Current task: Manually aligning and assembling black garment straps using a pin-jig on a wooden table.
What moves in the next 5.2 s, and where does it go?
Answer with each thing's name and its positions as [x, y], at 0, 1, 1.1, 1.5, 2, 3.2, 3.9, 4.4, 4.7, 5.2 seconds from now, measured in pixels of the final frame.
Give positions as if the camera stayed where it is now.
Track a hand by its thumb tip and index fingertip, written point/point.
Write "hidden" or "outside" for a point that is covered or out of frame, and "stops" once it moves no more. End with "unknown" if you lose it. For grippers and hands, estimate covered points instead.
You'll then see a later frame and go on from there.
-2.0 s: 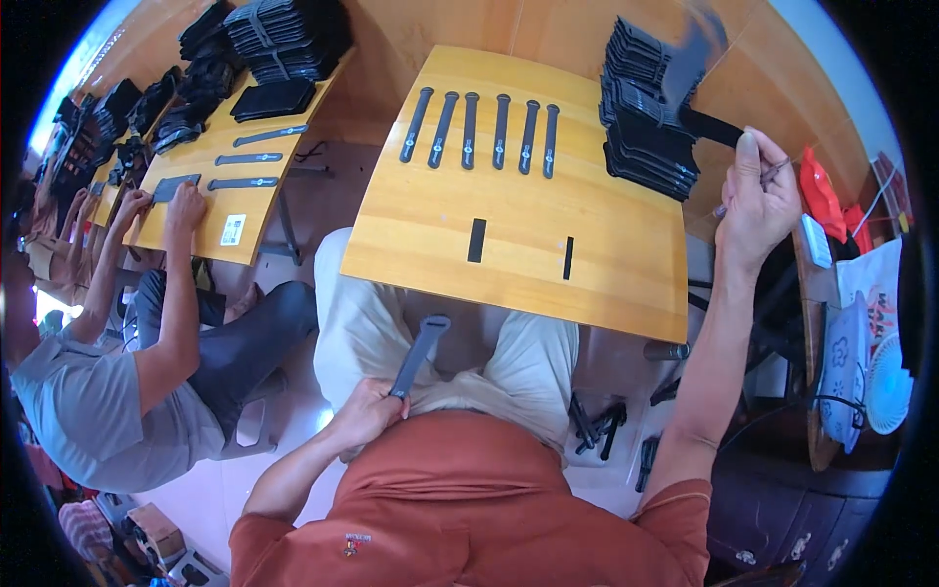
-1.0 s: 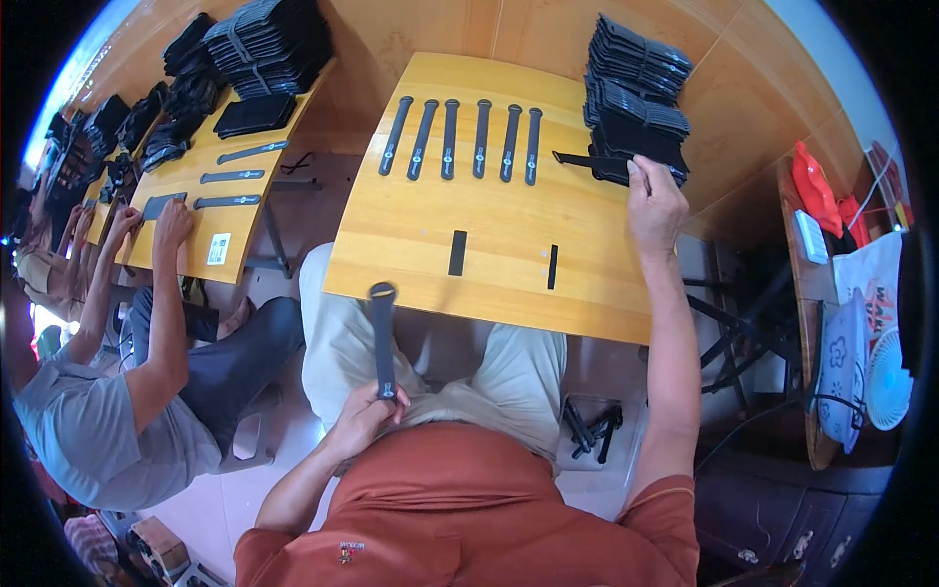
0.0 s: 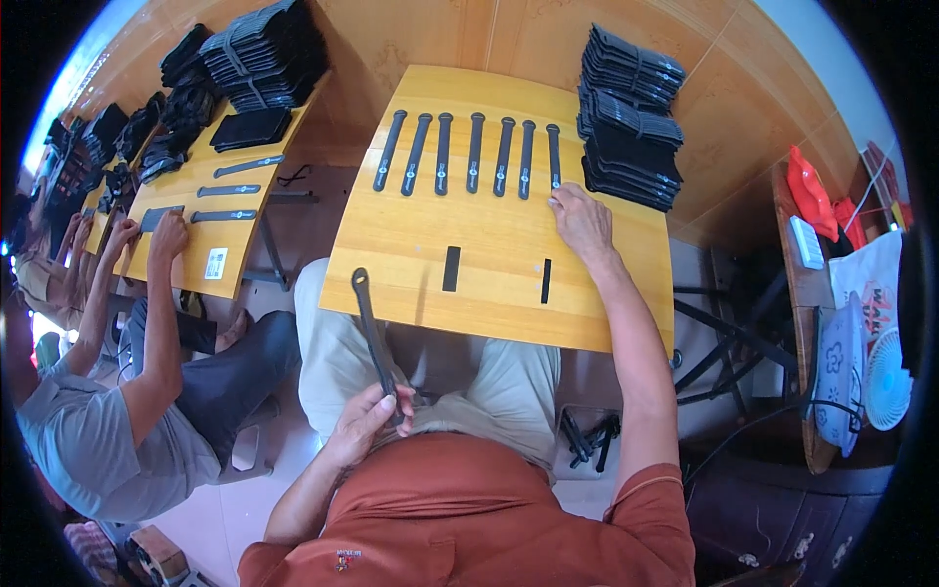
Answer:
black strap with logo: [374, 338] [347, 350] [342, 355] [333, 372] [343, 417] [342, 341] [364, 345] [385, 350] [378, 349] [474, 395]
left hand: [388, 398]/[410, 395] [406, 384]/[407, 371] [405, 387]/[407, 376] [404, 393]/[408, 384] [411, 404]/[412, 394] [410, 387]/[411, 379] [425, 400]/[425, 379] [425, 419]/[435, 404] [424, 417]/[433, 405] [403, 448]/[412, 440]
right hand: [554, 202]/[557, 198] [443, 399]/[436, 382] [441, 401]/[434, 385] [438, 406]/[429, 389] [440, 407]/[435, 396] [428, 397]/[425, 382] [443, 404]/[432, 392] [435, 425]/[431, 408] [435, 417]/[431, 409] [672, 252]/[666, 253]

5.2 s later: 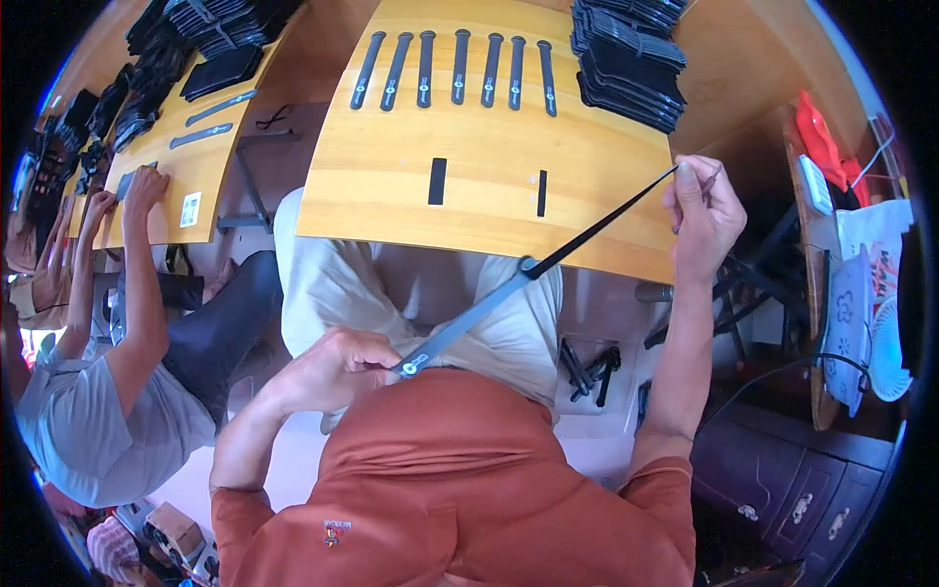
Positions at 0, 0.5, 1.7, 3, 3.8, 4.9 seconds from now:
black strap with logo: [602, 223] [696, 124] [604, 177] [600, 186] stops
black strap with logo: [467, 318] [371, 297] [331, 305] [323, 314] [334, 366] [382, 292]
left hand: [391, 382]/[401, 373] [374, 387]/[377, 384] [419, 364]/[412, 347] [411, 332]/[418, 320] [415, 338]/[418, 322] [420, 314]/[421, 310]
right hand: [683, 161]/[675, 162] [740, 165]/[737, 165] [608, 239]/[615, 231] [453, 344]/[445, 326] [458, 347]/[450, 331] [453, 315]/[445, 313]

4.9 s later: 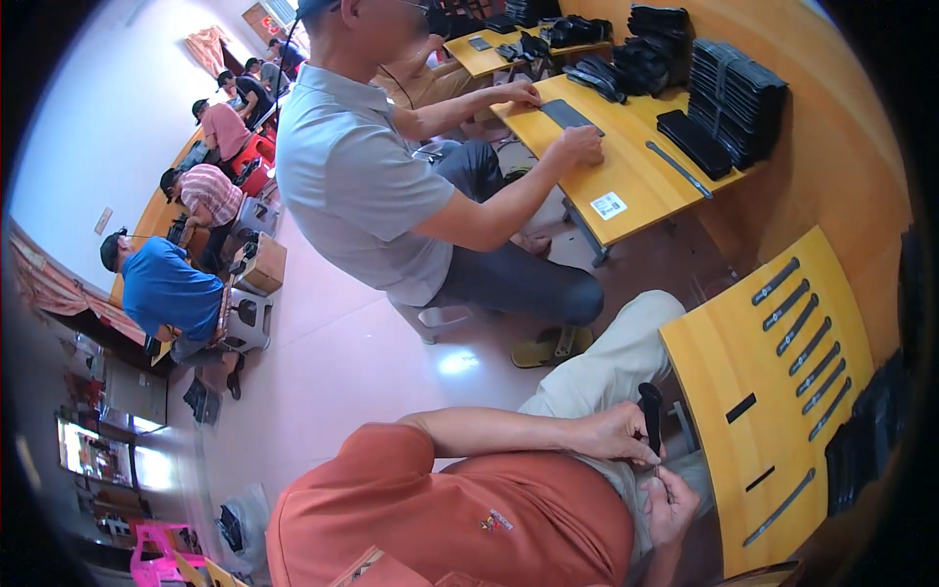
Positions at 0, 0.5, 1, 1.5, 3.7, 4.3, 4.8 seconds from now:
black strap with logo: [651, 420] [687, 406] [704, 463] [722, 406] [679, 394] [682, 398] [677, 406]
left hand: [655, 460]/[656, 458] [658, 462]/[639, 458] [651, 485]/[640, 469] [681, 466]/[657, 469] [652, 462]/[668, 462] [640, 468]/[648, 469] [633, 475]/[637, 477]

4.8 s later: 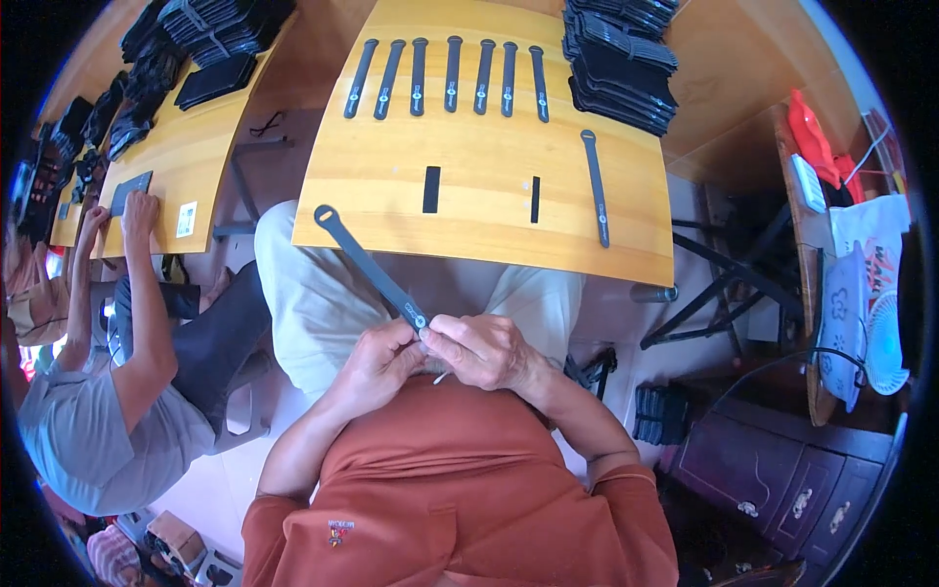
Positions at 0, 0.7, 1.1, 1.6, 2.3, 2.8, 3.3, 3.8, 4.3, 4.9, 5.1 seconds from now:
black strap with logo: hidden hidden [460, 327] [440, 361] [443, 367] [678, 316] [684, 196] [646, 199] [641, 187] stops
black strap with logo: [371, 270] [359, 292] [433, 362] [417, 359] [418, 406] [244, 382] [299, 385] [316, 369] [328, 362] [356, 346] [389, 347]
thin metal pick tool: [442, 376] [455, 380] [509, 318] [494, 344] [428, 290] stops
left hand: [422, 349]/[428, 345] [421, 353]/[418, 358] [424, 389]/[416, 388] [426, 395]/[418, 398] [410, 434]/[401, 435] [228, 487]/[240, 486] [256, 472]/[267, 468] [275, 441]/[281, 440] [292, 418]/[294, 419] [325, 398]/[322, 399] [361, 405]/[346, 402]
right hand: [435, 349]/[431, 333] [433, 355]/[432, 342] [478, 295]/[484, 293] [444, 351]/[457, 338] [454, 340]/[457, 330] [751, 259]/[754, 253] [727, 244]/[735, 236] [675, 241]/[680, 232] [657, 240]/[659, 232] [653, 255]/[661, 243] [639, 273]/[649, 262]

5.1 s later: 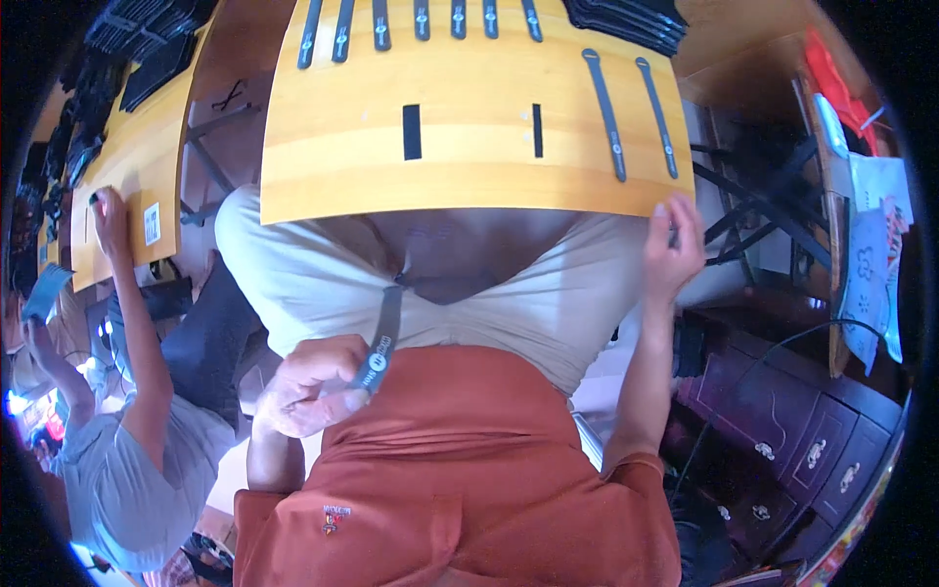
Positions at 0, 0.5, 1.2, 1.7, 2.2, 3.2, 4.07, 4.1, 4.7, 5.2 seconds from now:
black strap with logo: [387, 326] [435, 355] [507, 294] [375, 307] [399, 317] [452, 246] [467, 121] [467, 121] [474, 123] [472, 127]
left hand: [366, 398]/[350, 396] [427, 377]/[414, 370] [442, 314]/[443, 304] [336, 307]/[323, 301] [377, 315]/[363, 316] [378, 258]/[383, 243] [390, 119]/[396, 115] [389, 117]/[395, 115] [393, 122]/[393, 123] [392, 129]/[388, 129]
right hand: [660, 209]/[671, 197] [451, 366]/[444, 338] [528, 303]/[529, 282] [451, 310]/[444, 301] [450, 305]/[444, 299] [542, 255]/[533, 233] [563, 132]/[563, 122] stops

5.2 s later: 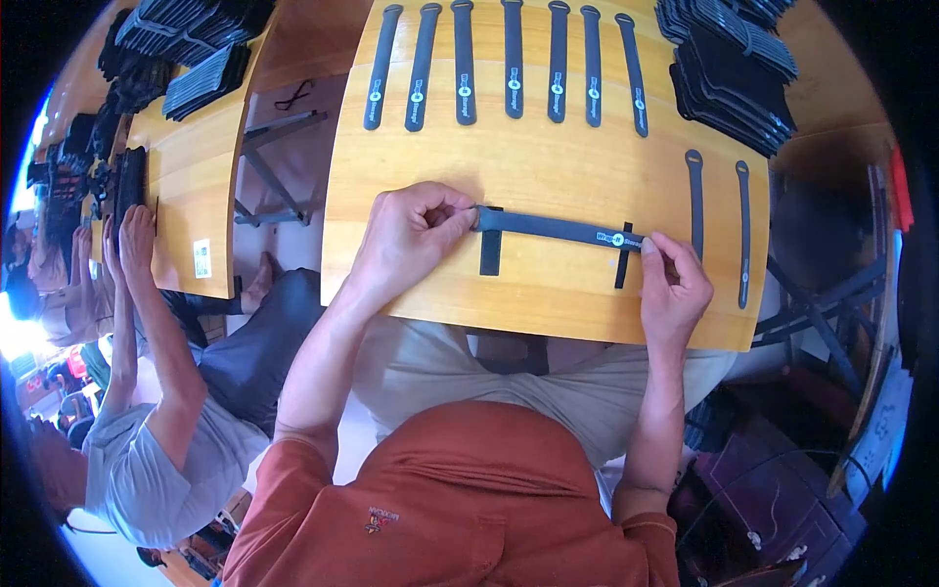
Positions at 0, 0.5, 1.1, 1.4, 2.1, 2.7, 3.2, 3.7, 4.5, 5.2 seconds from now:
left hand: [468, 216]/[462, 211] [469, 217]/[463, 210] [471, 217]/[467, 209] [472, 217]/[469, 209] [469, 218]/[468, 212] [474, 215]/[479, 203] [470, 214]/[475, 202] [473, 214]/[476, 201] [474, 214]/[477, 201] [470, 253]/[471, 194]
right hand: [650, 245]/[653, 237] [651, 246]/[654, 238] [652, 246]/[655, 239] [654, 244]/[656, 238] [652, 243]/[654, 238] [652, 242]/[655, 234] [649, 238]/[651, 231] [649, 237]/[652, 226] [571, 269]/[609, 222] [571, 263]/[609, 217]

